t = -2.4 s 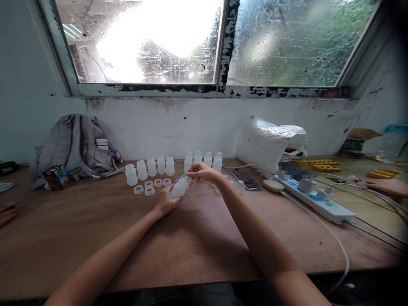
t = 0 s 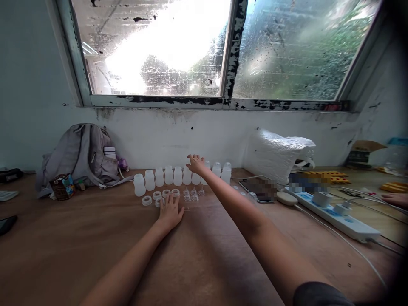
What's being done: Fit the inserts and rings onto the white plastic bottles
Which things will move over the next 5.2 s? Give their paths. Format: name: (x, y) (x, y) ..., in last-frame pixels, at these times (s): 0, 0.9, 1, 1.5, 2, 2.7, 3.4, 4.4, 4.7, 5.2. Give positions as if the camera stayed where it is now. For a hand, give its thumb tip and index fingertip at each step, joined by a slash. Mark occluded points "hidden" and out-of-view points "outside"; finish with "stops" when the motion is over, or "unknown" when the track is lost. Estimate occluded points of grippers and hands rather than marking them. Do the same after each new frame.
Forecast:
white plastic screw ring: (159, 202) (181, 201) (182, 200) (191, 202) (191, 204) (192, 202) (192, 204) (192, 205) (189, 202) (188, 203)
left hand: (182, 207)/(180, 196) (182, 205)/(180, 196) (182, 203)/(181, 193) (191, 206)/(190, 196) (192, 208)/(191, 202) (189, 201)/(189, 200) (190, 209)/(192, 202) (191, 209)/(192, 205) (186, 204)/(188, 200) (186, 201)/(189, 198)
right hand: (187, 164)/(188, 159) (196, 199)/(197, 197) (194, 203)/(195, 200) (202, 199)/(197, 197) (196, 202)/(192, 200) (195, 197)/(192, 195) (195, 205)/(193, 201) (193, 204)/(196, 204) (192, 203)/(194, 202) (194, 198)/(191, 196)

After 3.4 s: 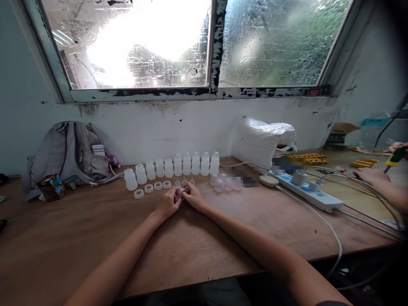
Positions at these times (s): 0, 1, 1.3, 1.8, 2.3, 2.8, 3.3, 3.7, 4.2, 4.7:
white plastic bottle: (169, 168) (169, 168) (169, 168) (169, 168) (169, 168) (169, 168) (170, 169) (176, 173) (187, 189) (190, 189)
white plastic screw ring: (180, 193) (180, 193) (178, 191) (177, 192) (176, 192) (186, 183) (187, 183) (190, 179) (195, 176) (190, 177)
clear silicone nipple insert: (181, 193) (181, 193) (179, 191) (179, 192) (178, 192) (190, 183) (191, 183) (193, 179) (198, 175) (190, 172)
left hand: (180, 197)/(181, 191) (180, 197)/(181, 194) (176, 194)/(178, 190) (176, 190)/(178, 188) (178, 190)/(178, 187) (176, 174)/(174, 171) (171, 165)/(169, 162) (173, 165)/(173, 163) (190, 182)/(183, 174) (196, 193)/(191, 184)
right hand: (184, 193)/(183, 190) (183, 193)/(185, 192) (181, 192)/(183, 191) (183, 187)/(180, 186) (181, 187)/(183, 191) (192, 178)/(193, 183) (194, 178)/(194, 184) (195, 175)/(197, 181) (200, 168)/(201, 175) (186, 171)/(188, 173)

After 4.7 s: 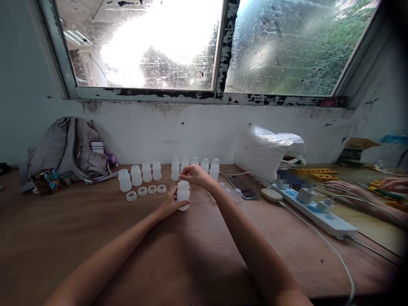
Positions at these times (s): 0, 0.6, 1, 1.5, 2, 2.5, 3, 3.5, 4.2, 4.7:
clear bottle cap: hidden hidden hidden hidden hidden hidden hidden hidden (212, 181) (206, 189)
left hand: (189, 202)/(185, 191) (189, 202)/(185, 191) (188, 203)/(185, 191) (188, 202)/(185, 190) (188, 202)/(185, 191) (182, 189)/(190, 189) (178, 182)/(190, 187) (185, 187)/(191, 192) (182, 189)/(185, 193) (182, 189)/(185, 193)
right hand: (180, 178)/(182, 180) (181, 181)/(183, 182) (182, 180)/(185, 181) (183, 183)/(184, 182) (180, 181)/(183, 182) (183, 178)/(176, 174) (182, 174)/(177, 174) (179, 177)/(179, 181) (211, 179)/(214, 177) (202, 185)/(208, 183)

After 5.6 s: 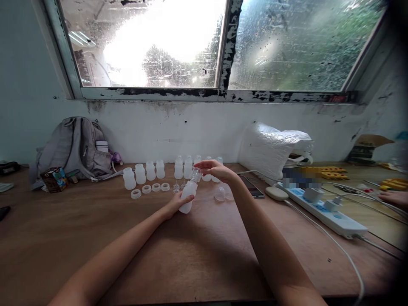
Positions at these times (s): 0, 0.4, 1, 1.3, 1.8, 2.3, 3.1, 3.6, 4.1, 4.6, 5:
white plastic bottle: (187, 198) (187, 199) (186, 199) (186, 201) (194, 203) (192, 200) (190, 199) (193, 200) (181, 186) (167, 171) (169, 168)
white plastic screw ring: (192, 185) (192, 185) (191, 185) (192, 188) hidden hidden hidden hidden (184, 177) (167, 162) (168, 161)
clear bottle cap: (196, 175) (195, 178) (193, 180) (196, 183) (200, 194) (197, 193) (194, 190) (198, 191) (184, 173) (166, 155) (167, 155)
left hand: (194, 195)/(194, 195) (194, 195)/(195, 196) (193, 195)/(192, 197) (193, 198)/(193, 201) (200, 211)/(197, 194) (198, 209)/(195, 193) (197, 207)/(193, 192) (199, 208)/(194, 195) (187, 191)/(182, 187) (164, 192)/(162, 181) (163, 199)/(161, 190)
right hand: (199, 171)/(194, 167) (196, 174)/(193, 172) (196, 177)/(193, 175) (199, 181)/(197, 179) (182, 178)/(192, 194) (179, 175)/(192, 187) (175, 171)/(187, 183) (180, 171)/(188, 181) (180, 175)/(183, 172) (164, 157)/(167, 153) (166, 157)/(168, 153)

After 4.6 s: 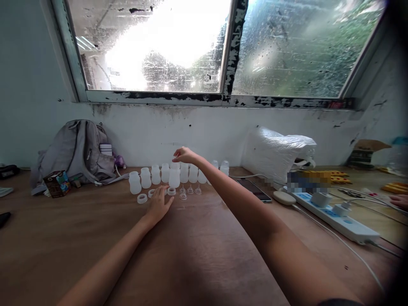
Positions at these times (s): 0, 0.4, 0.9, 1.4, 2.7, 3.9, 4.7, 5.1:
white plastic screw ring: (171, 191) (171, 191) (171, 191) (171, 191) (188, 196) (186, 203) (188, 200) (192, 198)
clear silicone nipple insert: (184, 196) (184, 196) (184, 196) (184, 196) (190, 205) (188, 204) (189, 202) (192, 201)
left hand: (173, 197)/(170, 186) (171, 204)/(168, 195) (172, 204)/(170, 196) (173, 205)/(174, 199) (189, 201)/(190, 199) (191, 209)/(189, 200) (186, 194)/(187, 197) (192, 200)/(192, 197)
right hand: (173, 161)/(175, 157) (173, 161)/(174, 157) (173, 161)/(174, 158) (173, 164)/(173, 161) (190, 208)/(190, 202) (194, 206)/(190, 202) (193, 202)/(188, 198) (194, 200)/(194, 199)

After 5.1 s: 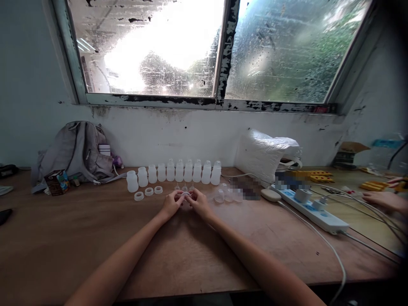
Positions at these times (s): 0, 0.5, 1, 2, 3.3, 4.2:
white plastic bottle: (161, 173) (161, 173) (161, 173) (161, 173) (162, 173) (182, 203)
white plastic screw ring: (186, 196) (187, 197) (187, 198) (179, 195) (188, 192) (194, 190)
clear silicone nipple insert: (186, 198) (188, 197) (188, 198) (183, 195) (192, 192) (197, 186)
left hand: (185, 196)/(185, 194) (187, 201)/(188, 196) (187, 201)/(188, 196) (179, 190)/(182, 191) (164, 168)/(164, 162) (182, 196)/(183, 188)
right hand: (187, 196)/(188, 196) (191, 197)/(192, 197) (190, 197)/(192, 197) (186, 194)/(187, 197) (195, 189)/(195, 191) (200, 181)/(199, 184)

